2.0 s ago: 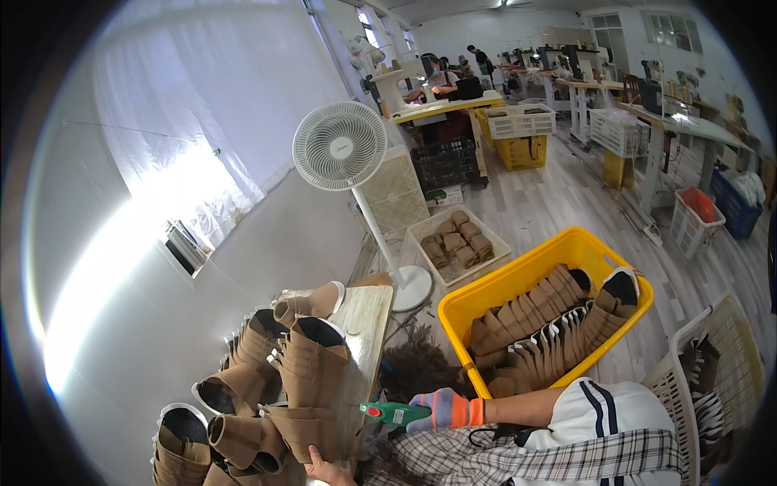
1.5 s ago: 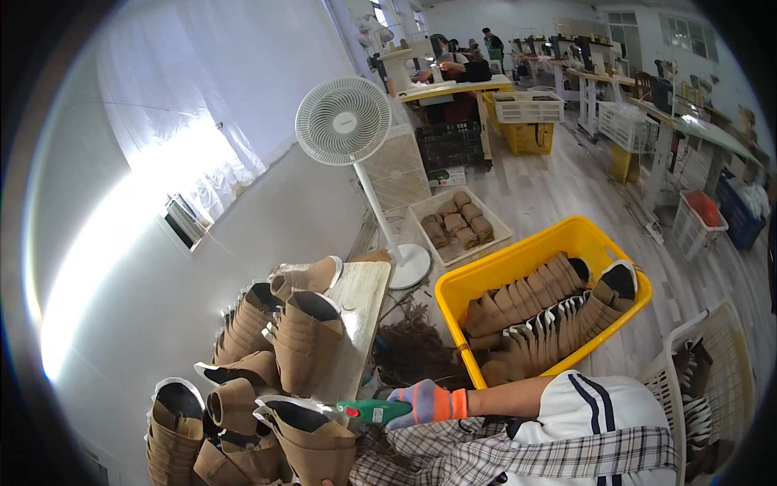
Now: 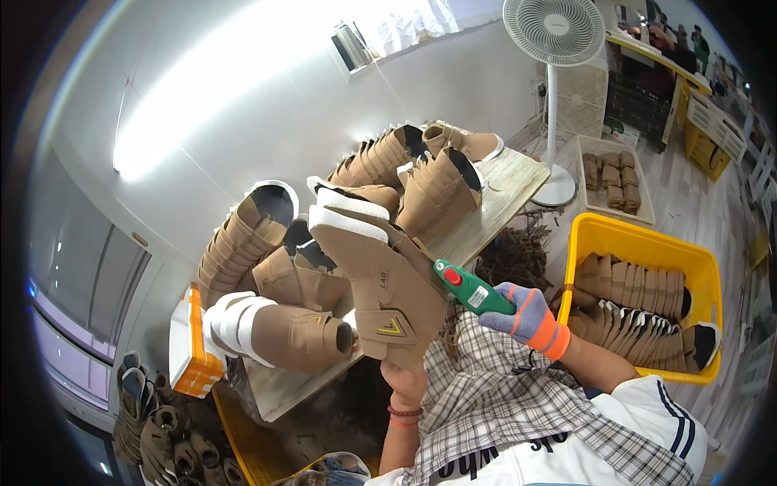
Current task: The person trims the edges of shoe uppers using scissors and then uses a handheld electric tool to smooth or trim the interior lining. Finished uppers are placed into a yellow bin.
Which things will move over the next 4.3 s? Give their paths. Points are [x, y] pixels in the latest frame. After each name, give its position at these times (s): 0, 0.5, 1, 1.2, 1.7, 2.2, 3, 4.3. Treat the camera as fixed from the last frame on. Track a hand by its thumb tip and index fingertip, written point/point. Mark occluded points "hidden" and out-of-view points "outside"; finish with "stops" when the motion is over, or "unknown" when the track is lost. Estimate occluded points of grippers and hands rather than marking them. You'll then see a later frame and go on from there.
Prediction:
green electric scissors: [476, 293] [477, 259] [493, 303] [486, 306] [466, 318] [456, 298] [438, 302] [483, 305]
tan shoe upper: [386, 298] [397, 302] [355, 313] [358, 313] [362, 316] [313, 265] [346, 280] [355, 307]
tan shoe upper: [395, 238] [397, 239] [358, 284] [361, 286] [367, 286] [331, 235] [290, 239] [290, 239]
left hand: [417, 348]/[416, 338] [408, 357]/[397, 342] [294, 320]/[305, 305] [298, 318]/[310, 305] [310, 332]/[320, 315] [313, 310]/[307, 294] [345, 322]/[334, 307] [297, 315]/[309, 300]
right hand: [480, 323]/[485, 302] [482, 288]/[483, 276] [505, 328]/[510, 298] [500, 332]/[505, 301] [477, 344]/[480, 315] [462, 329]/[467, 297] [445, 334]/[450, 303] [495, 330]/[499, 302]

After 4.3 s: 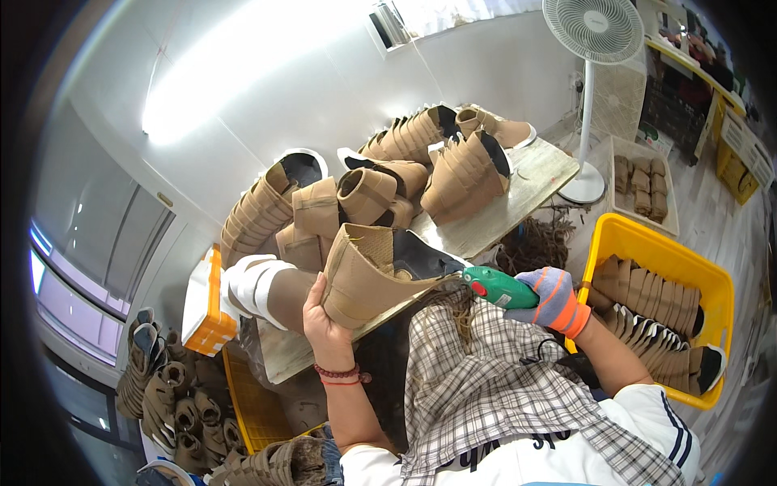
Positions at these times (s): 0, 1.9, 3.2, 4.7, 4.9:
green electric scissors: [499, 288] [521, 267] [500, 269] [515, 291] [517, 294]
tan shoe upper: [374, 277] [329, 153] stops
tan shoe upper: hidden [442, 194] [426, 225] [401, 272] [402, 273]
left hand: [316, 278]/[330, 264] [440, 205]/[433, 200] [434, 266]/[428, 257] [354, 268]/[369, 256] [355, 269]/[370, 257]
right hand: [508, 314]/[515, 287] [520, 290]/[530, 276] [497, 300]/[509, 276] [523, 319]/[534, 291] [524, 321]/[536, 294]

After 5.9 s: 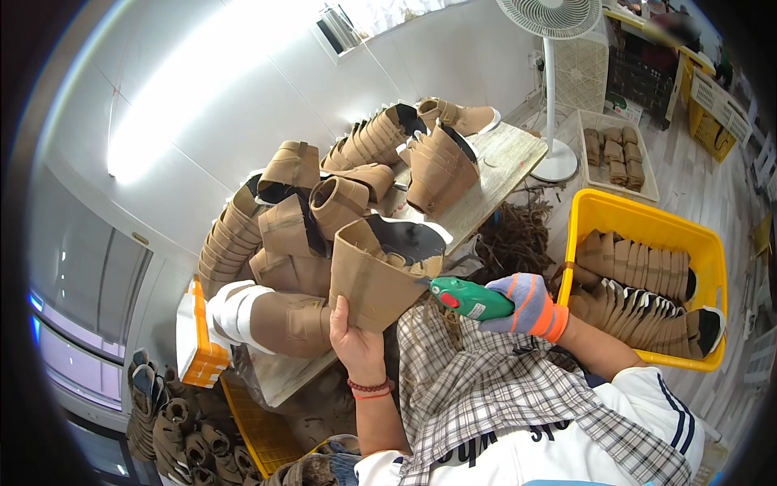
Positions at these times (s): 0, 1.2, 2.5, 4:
green electric scissors: [472, 300] [517, 256] [489, 258] [506, 253]
tan shoe upper: [379, 273] [289, 179] stops
stack of tan shoe uppers: [441, 168] [442, 167] [408, 235] [406, 286]
left hand: [338, 301]/[344, 281] [429, 192]/[424, 190] [384, 273]/[381, 257] [355, 307]/[362, 288]
right hand: [482, 329]/[484, 299] [515, 282]/[526, 263] [491, 286]/[502, 261] [508, 282]/[518, 260]

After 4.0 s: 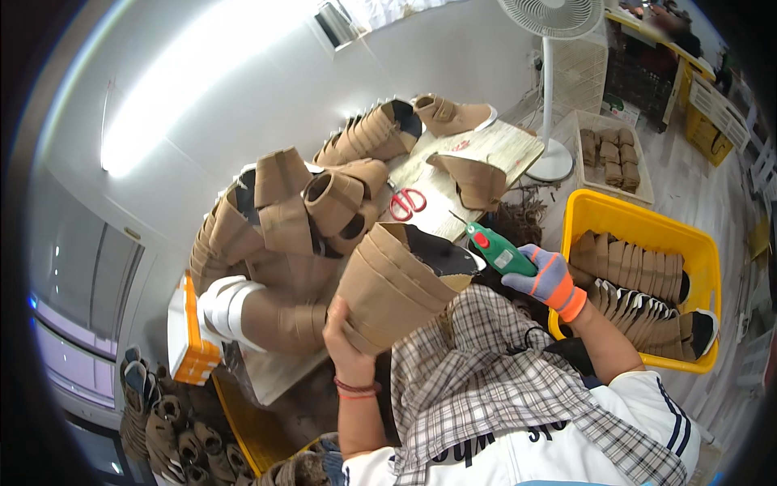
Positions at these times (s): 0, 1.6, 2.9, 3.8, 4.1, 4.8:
green electric scissors: [500, 253] [500, 291] [457, 266] [492, 270] [490, 296] [468, 308]
stack of tan shoe uppers: [398, 286] [393, 248] [382, 245] [378, 292] [370, 297] [387, 293]
left hand: [346, 306]/[354, 287] [375, 290]/[376, 274] [401, 298]/[394, 288] [318, 303]/[333, 286] [310, 304]/[322, 287] [328, 304]/[342, 288]
right hand: [502, 282]/[512, 260] [501, 320]/[509, 290] [462, 297]/[470, 277] [497, 298]/[505, 270] [503, 322]/[508, 294] [479, 336]/[481, 303]

